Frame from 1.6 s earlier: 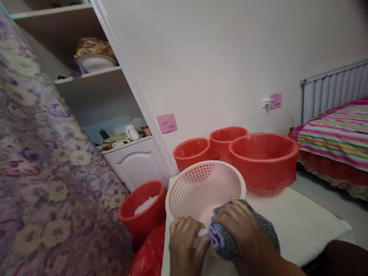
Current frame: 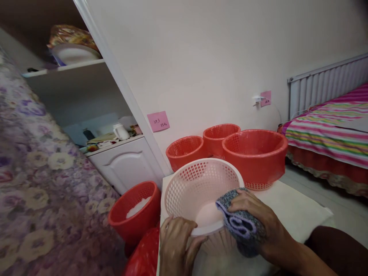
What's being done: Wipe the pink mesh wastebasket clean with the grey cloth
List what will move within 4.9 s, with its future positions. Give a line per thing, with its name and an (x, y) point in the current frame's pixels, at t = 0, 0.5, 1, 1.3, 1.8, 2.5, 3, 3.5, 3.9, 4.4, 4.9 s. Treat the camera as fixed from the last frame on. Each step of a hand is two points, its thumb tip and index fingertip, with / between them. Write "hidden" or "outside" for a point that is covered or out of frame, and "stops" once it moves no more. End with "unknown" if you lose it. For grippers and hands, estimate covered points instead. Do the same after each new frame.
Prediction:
pink mesh wastebasket: (204, 202) (200, 206) (199, 202) (201, 205) (201, 202) (201, 200) (201, 200) (202, 199) (203, 202) (206, 198) (207, 193)
grey cloth: (240, 219) (260, 198) (246, 210) (237, 218) (235, 233) (234, 227) (242, 201) (236, 214) (241, 206) (239, 215) (231, 233)
left hand: (206, 235)/(200, 231) (202, 243)/(194, 227) (200, 242)/(196, 228) (202, 237)/(198, 234) (204, 237)/(202, 234) (204, 237)/(202, 235) (205, 237)/(201, 234) (215, 229)/(212, 228) (211, 230)/(206, 230) (212, 233)/(206, 227) (212, 229)/(213, 229)
right hand: (233, 231)/(228, 217) (254, 193)/(256, 181) unknown

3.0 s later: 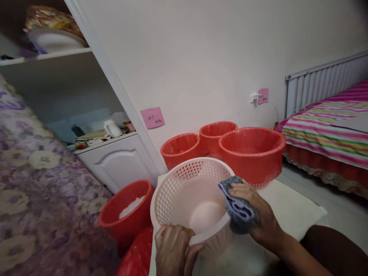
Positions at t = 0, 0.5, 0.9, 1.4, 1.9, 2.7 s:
pink mesh wastebasket: (194, 204) (196, 203) (197, 206) (200, 201) (201, 196) (201, 194)
grey cloth: (239, 205) (233, 220) (237, 210) (235, 221) (227, 243) (221, 243)
left hand: (199, 245)/(194, 241) (209, 236)/(205, 235) (205, 236)/(200, 237) (206, 240)/(200, 234) (206, 236)/(207, 235) (196, 236)/(198, 241)
right hand: (237, 216)/(231, 199) (225, 230)/(218, 219) (236, 215)/(230, 206) (232, 230)/(225, 222) (240, 253)/(225, 256) (217, 265)/(204, 263)

